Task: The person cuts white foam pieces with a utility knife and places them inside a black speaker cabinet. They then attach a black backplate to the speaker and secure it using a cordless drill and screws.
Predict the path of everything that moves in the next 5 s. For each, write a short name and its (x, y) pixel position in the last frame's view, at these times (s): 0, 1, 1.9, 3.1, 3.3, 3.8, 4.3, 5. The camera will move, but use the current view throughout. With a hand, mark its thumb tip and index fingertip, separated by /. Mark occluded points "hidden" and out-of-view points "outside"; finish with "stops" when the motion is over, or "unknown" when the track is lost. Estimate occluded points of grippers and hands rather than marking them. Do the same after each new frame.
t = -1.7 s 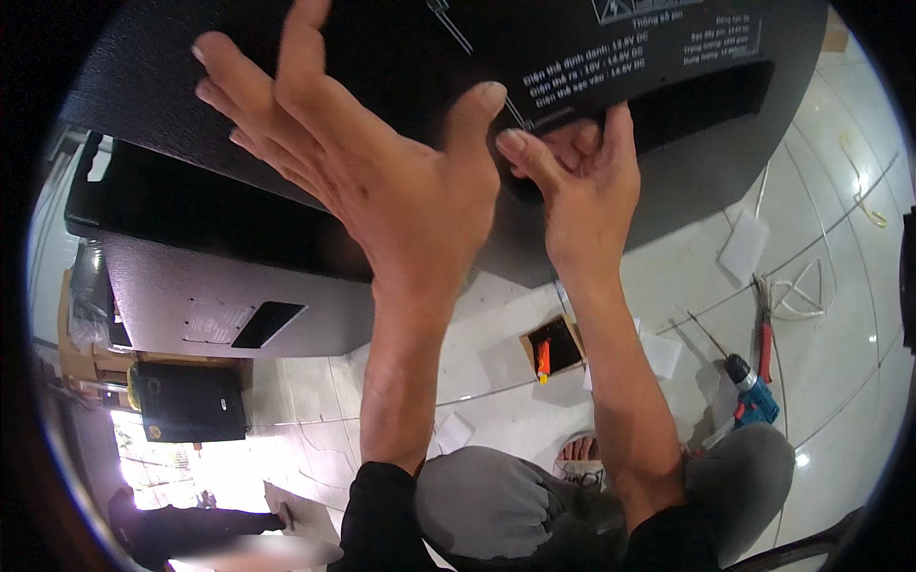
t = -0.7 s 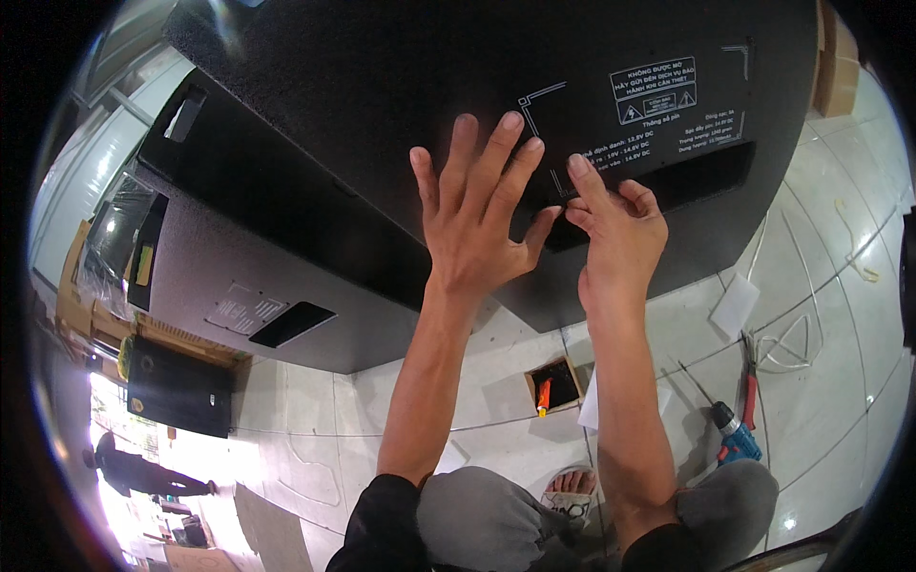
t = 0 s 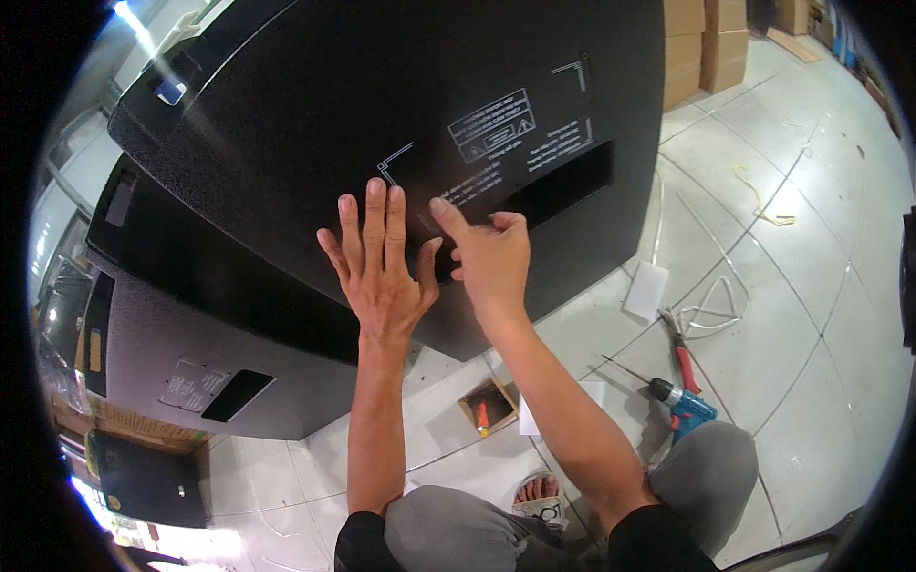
blue cordless drill: (687, 406) (685, 406) (721, 406) (710, 448) (599, 483) (525, 472) (528, 465) (609, 464)
small black screw: hidden hidden hidden (460, 184) (458, 152) (442, 136) (435, 137) (385, 155)
left hand: (424, 239)/(398, 191) (530, 396)/(529, 395) (500, 398)/(494, 397) (357, 203)/(400, 213) (373, 181)/(422, 166) (378, 175)/(426, 152) (379, 178)/(424, 151) (391, 192)/(432, 159)
right hand: (438, 207)/(476, 218) (690, 421)/(686, 430) (694, 440)/(689, 393) (710, 465)/(751, 352) (646, 468)/(669, 403) (584, 465)/(619, 433) (575, 468)/(612, 433) (727, 406)/(681, 404)

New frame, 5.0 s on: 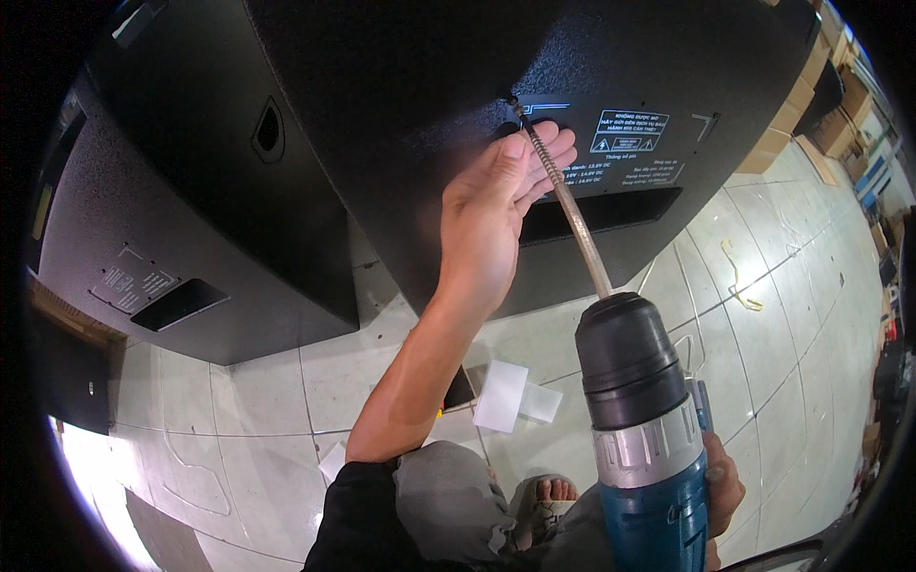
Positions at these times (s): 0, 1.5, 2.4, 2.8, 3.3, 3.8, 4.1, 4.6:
blue cordless drill: (651, 479) (760, 374) (751, 378) (751, 398) (759, 399) (750, 402) (752, 375) (740, 415)
small black screw: hidden (650, 128) (637, 113) (639, 117) (650, 124) (724, 115) (725, 119) (725, 125)
left hand: (509, 140)/(549, 127) (710, 159)/(703, 165) (719, 140)/(713, 139) (717, 143)/(714, 139) (720, 144)/(720, 141) (695, 115)/(700, 130) (701, 113)/(706, 128) (683, 182)/(688, 202)
right hand: (725, 446)/(682, 436) (723, 400)/(782, 355) (732, 378)/(774, 349) (738, 378)/(778, 352) (750, 392)/(787, 359) (775, 387)/(787, 352) (759, 374)/(786, 346) (727, 422)/(751, 393)

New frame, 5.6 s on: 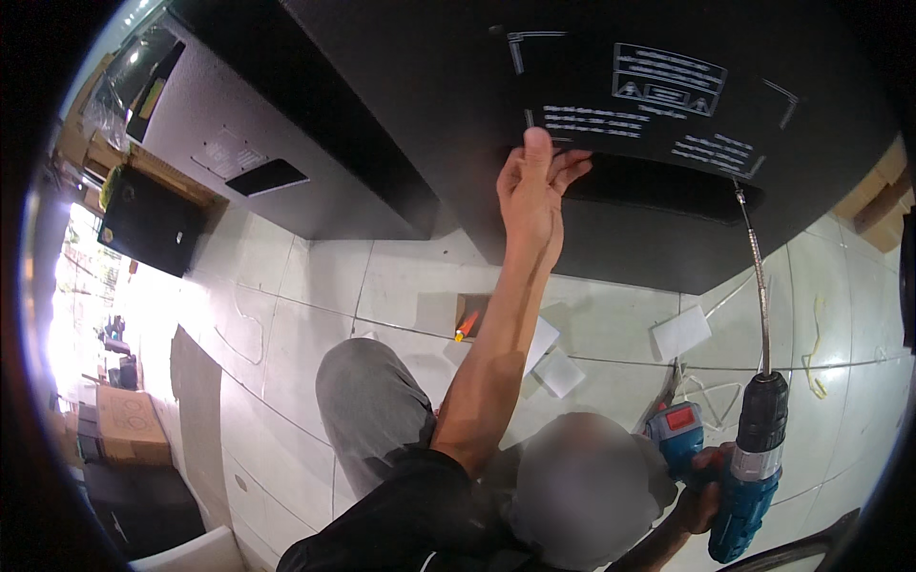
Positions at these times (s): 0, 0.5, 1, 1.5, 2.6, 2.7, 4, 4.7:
blue cordless drill: (750, 483) (741, 515) (732, 515) (698, 438) (653, 392) stops
black backplate with white print: (655, 100) (659, 93) (679, 100) (660, 104) (641, 112) (644, 113) (646, 94) (690, 100)
left hand: (522, 136)/(559, 134) (528, 131)/(570, 154) (536, 127)/(581, 151) (517, 134)/(541, 154) (498, 145)/(533, 166) (499, 145)/(534, 166) (565, 143)/(577, 156) (579, 139)/(571, 168)
right hand: (729, 482)/(733, 457) (706, 511)/(736, 479) (729, 501)/(768, 492) (687, 457)/(674, 445) (743, 198)/(736, 201) (744, 178)/(737, 189) (577, 97)/(616, 80) (462, 257)/(506, 222)

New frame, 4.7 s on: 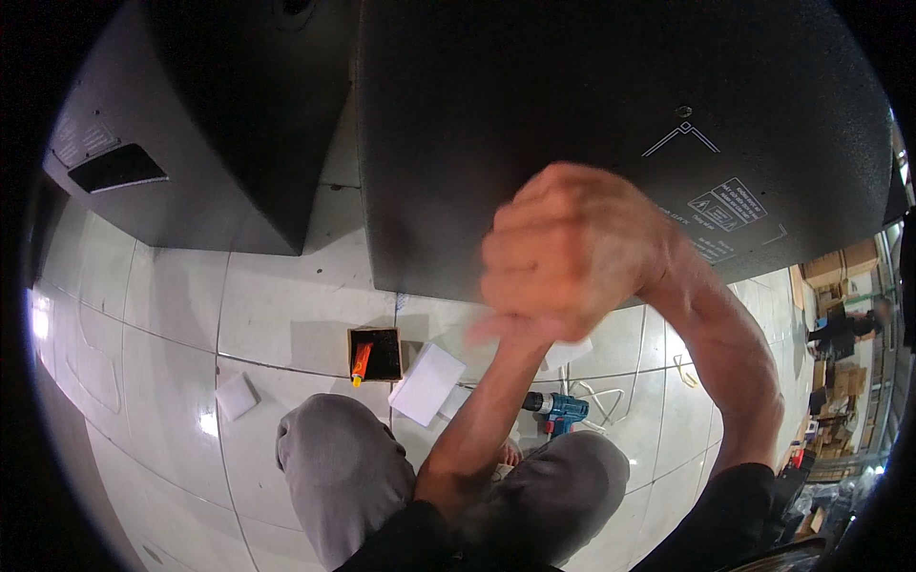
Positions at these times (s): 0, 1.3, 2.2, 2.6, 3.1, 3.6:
blue cordless drill: (564, 408) (564, 408) (576, 414) (679, 464) (788, 479) (767, 468)
black backplate with white print: (711, 207) (687, 189) (627, 163) (633, 165) (628, 166) (625, 164)
left hand: (582, 201)/(559, 229) (557, 196)/(552, 211) (533, 183)/(530, 192) (537, 181)/(523, 198) (533, 184)/(529, 197) (529, 182)/(532, 176)
right hand: (470, 359)/(504, 300) (561, 431)/(580, 439) (535, 434)/(543, 425) (614, 480)/(616, 450) (704, 476)/(708, 451) (659, 473)/(708, 446)

